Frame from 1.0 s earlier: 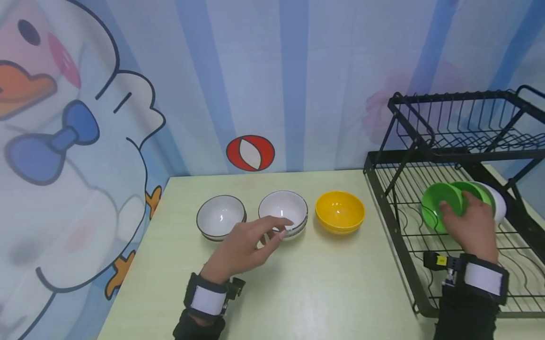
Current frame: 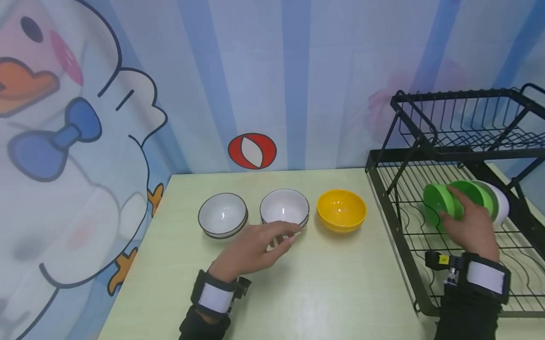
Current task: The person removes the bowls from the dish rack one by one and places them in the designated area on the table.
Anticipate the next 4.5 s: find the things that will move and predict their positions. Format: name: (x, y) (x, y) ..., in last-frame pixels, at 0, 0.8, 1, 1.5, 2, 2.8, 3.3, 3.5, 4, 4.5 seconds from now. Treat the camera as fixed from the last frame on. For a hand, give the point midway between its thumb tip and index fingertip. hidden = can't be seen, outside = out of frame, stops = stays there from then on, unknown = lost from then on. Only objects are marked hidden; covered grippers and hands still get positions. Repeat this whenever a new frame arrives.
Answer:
green plastic bowl: (442, 203) (453, 195) (451, 196) (450, 192) (450, 191) (442, 194) (426, 193) (417, 193) (373, 191) (329, 198)
left hand: (295, 232) (292, 227) (290, 224) (288, 221) (281, 217) (267, 209) (254, 202) (254, 203) (247, 203) (250, 208)
right hand: (433, 196) (442, 191) (446, 188) (459, 189) (461, 187) (448, 188) (434, 184) (425, 184) (381, 181) (337, 186)

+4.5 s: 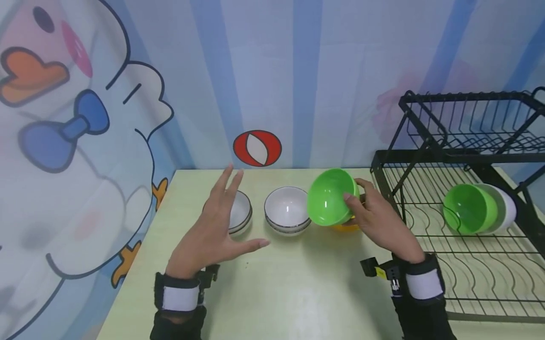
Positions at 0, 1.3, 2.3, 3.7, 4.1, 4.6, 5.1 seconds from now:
green plastic bowl: (333, 197) (279, 225) (267, 233) (228, 267) (225, 269) stops
left hand: (255, 205) (270, 216) (277, 228) (246, 256) (242, 258) stops
right hand: (342, 185) (289, 208) (274, 216) (275, 223) (280, 218) (285, 214) (296, 206)

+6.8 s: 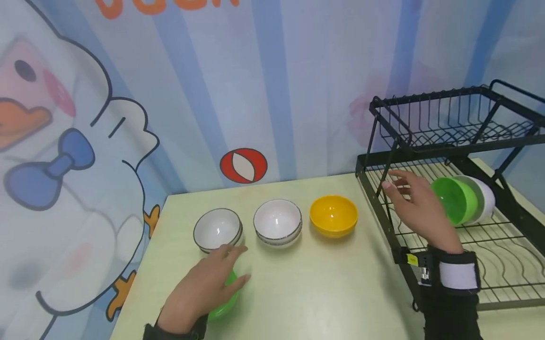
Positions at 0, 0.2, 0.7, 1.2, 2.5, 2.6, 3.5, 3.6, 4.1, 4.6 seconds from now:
green plastic bowl: (456, 200) (456, 200) (448, 200) (451, 200) (446, 200) (447, 198) (445, 198) (443, 199) (426, 188) (396, 186)
left hand: (250, 255) (250, 255) (265, 260) (276, 266) (284, 270) (285, 270) (285, 271) (286, 271) (284, 262) (283, 253)
right hand: (378, 177) (393, 176) (438, 182) (452, 191) (445, 200) (446, 201) (450, 203) (451, 203) (437, 189) (407, 190)

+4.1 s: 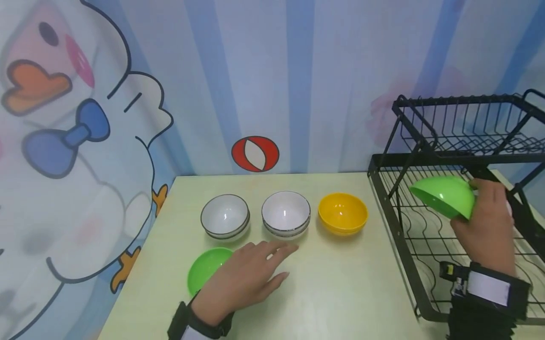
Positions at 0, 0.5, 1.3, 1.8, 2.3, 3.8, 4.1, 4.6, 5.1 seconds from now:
green plastic bowl: (444, 195) (414, 191) (348, 200) (315, 216) (296, 229) (252, 256) (239, 263) (226, 273) (221, 273)
left hand: (290, 255) (290, 246) (285, 235) (282, 231) (278, 228) (230, 237) (219, 242) (209, 248) (204, 247)
right hand: (454, 197) (422, 195) (359, 199) (329, 211) (310, 220) (280, 228) (284, 226) (286, 225) (288, 224)

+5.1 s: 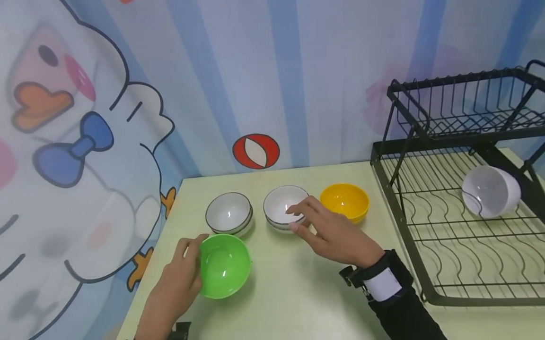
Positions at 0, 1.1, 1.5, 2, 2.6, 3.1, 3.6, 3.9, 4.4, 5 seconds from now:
green plastic bowl: (222, 266) (221, 275) (221, 275) (214, 274) stops
left hand: (209, 244) (209, 251) (209, 251) (212, 240) (230, 224) (242, 220) (257, 224) (262, 226) (273, 234) (283, 241)
right hand: (287, 217) (293, 216) (296, 215) (300, 214) (314, 203) (337, 192) (373, 180) (407, 177) (466, 177) (502, 188)

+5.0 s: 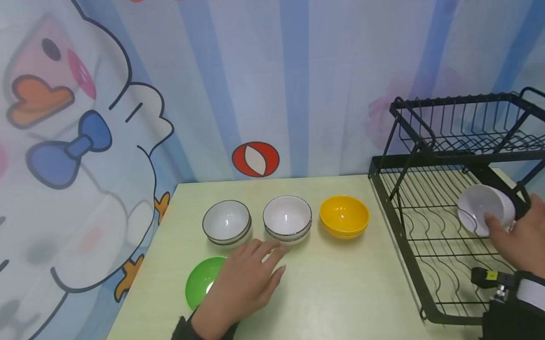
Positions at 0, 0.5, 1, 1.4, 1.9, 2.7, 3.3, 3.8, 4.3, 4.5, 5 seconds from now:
plain white bowl: (485, 210) (483, 209) (481, 209) (481, 208) (489, 209) (500, 215) (487, 204) (464, 199) (432, 199) (406, 200) (357, 214)
left hand: (285, 252) (288, 254) (289, 257) (290, 260) (290, 265) (290, 263) (288, 256) (285, 247) (283, 242) stops
right hand: (498, 205) (483, 205) (481, 207) (471, 208) (480, 214) (506, 222) (498, 206) (477, 195) (438, 189) (412, 187) (361, 194)

